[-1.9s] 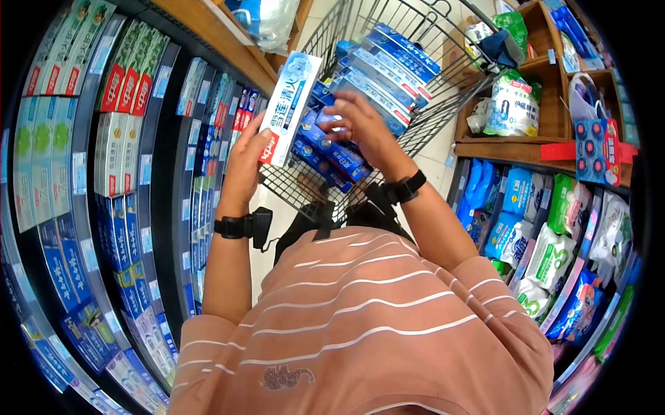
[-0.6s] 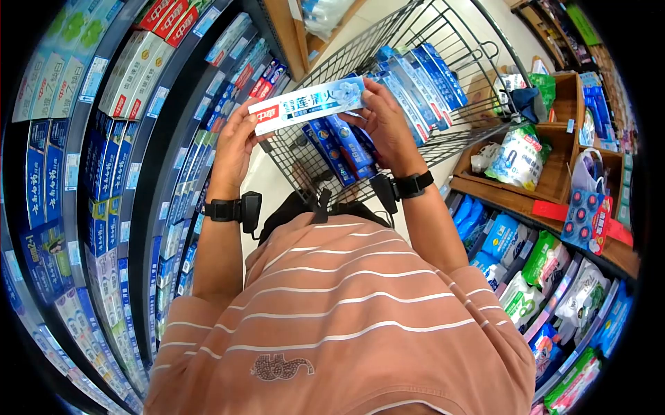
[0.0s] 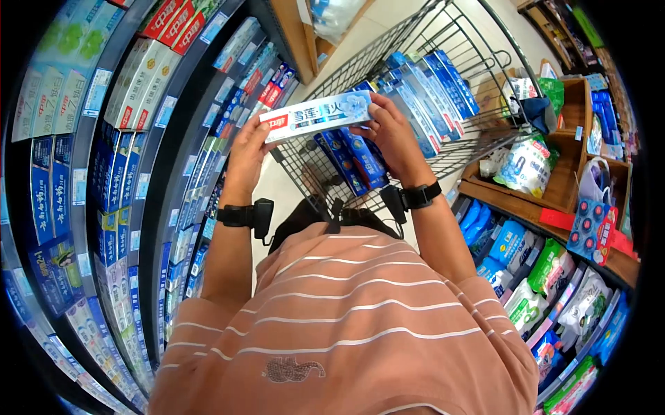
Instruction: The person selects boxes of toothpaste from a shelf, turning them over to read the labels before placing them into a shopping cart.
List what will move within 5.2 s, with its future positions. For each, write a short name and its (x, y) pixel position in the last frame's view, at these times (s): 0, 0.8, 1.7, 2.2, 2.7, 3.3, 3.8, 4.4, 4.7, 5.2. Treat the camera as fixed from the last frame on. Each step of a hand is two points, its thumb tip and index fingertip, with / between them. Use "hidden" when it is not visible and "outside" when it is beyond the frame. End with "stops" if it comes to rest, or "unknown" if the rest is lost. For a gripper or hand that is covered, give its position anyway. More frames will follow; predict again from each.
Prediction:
white and light-blue toothpaste box: (316, 115) (303, 103) (276, 96) (253, 89) (201, 87) hidden hidden (227, 37) stops
left hand: (264, 122)/(269, 113) (254, 111)/(269, 115) (243, 112)/(247, 111) (233, 114)/(234, 109) (198, 107)/(196, 108) (209, 73)/(204, 75) (228, 54)/(209, 56) (232, 62)/(204, 58) (277, 121)/(260, 108) (338, 152)/(321, 132)
right hand: (373, 104)/(363, 95) (354, 83)/(343, 82) (320, 70)/(310, 73) (290, 62)/(287, 63) (298, 83)/(294, 85) (309, 93)/(303, 95) (316, 98)/(310, 99) (335, 107)/(329, 107) (386, 135)/(381, 133) (438, 140)/(443, 143)

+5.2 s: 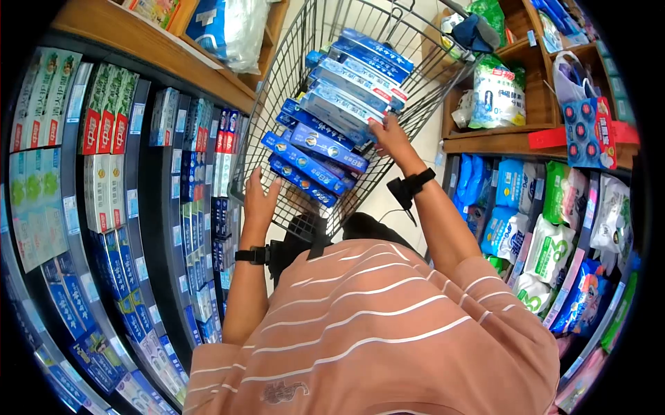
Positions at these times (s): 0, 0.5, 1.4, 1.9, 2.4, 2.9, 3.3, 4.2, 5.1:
white and light-blue toothpaste box: (346, 106) (348, 104) (285, 122) (289, 152) (262, 143) (240, 117) (231, 108) (222, 97) (201, 115)
wire shopping cart with toothpaste boxes: (339, 114) (345, 109) (367, 102) (367, 102) (364, 75) (346, 53) (345, 31) (305, 6) (268, 22)
left hand: (277, 180)/(257, 168) (283, 186)/(266, 176) (268, 171)/(276, 156) (262, 198)/(278, 185) (241, 181)/(257, 174) (213, 141)/(229, 137) (204, 126)/(216, 122) (194, 120)/(200, 121) (153, 145)/(177, 131)
right hand: (371, 123)/(383, 121) (380, 119)/(378, 125) (312, 170)/(304, 167) (393, 119)/(395, 115) (403, 120)/(399, 128) (402, 89)/(401, 95) (399, 71)/(397, 76) (354, 28)/(358, 39) (195, 64)/(202, 84)

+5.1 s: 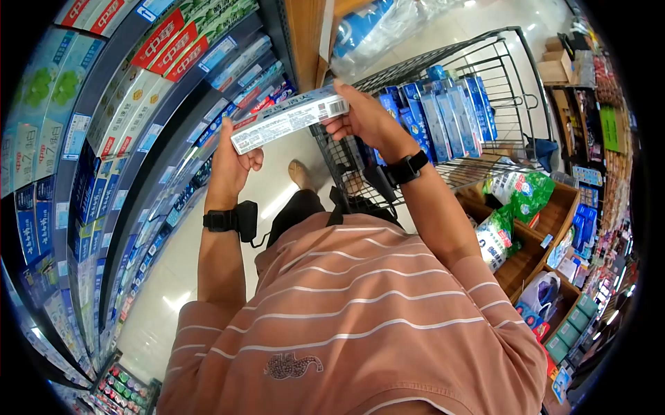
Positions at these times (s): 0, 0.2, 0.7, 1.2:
white and light-blue toothpaste box: (290, 119) (283, 122) (280, 126) (277, 129)
left hand: (224, 119)/(260, 127) (219, 118)/(254, 128) (217, 122)/(251, 131) (215, 128)/(249, 137)
right hand: (339, 84)/(323, 104) (337, 81)/(318, 109) (333, 87)/(315, 116) (327, 91)/(312, 120)

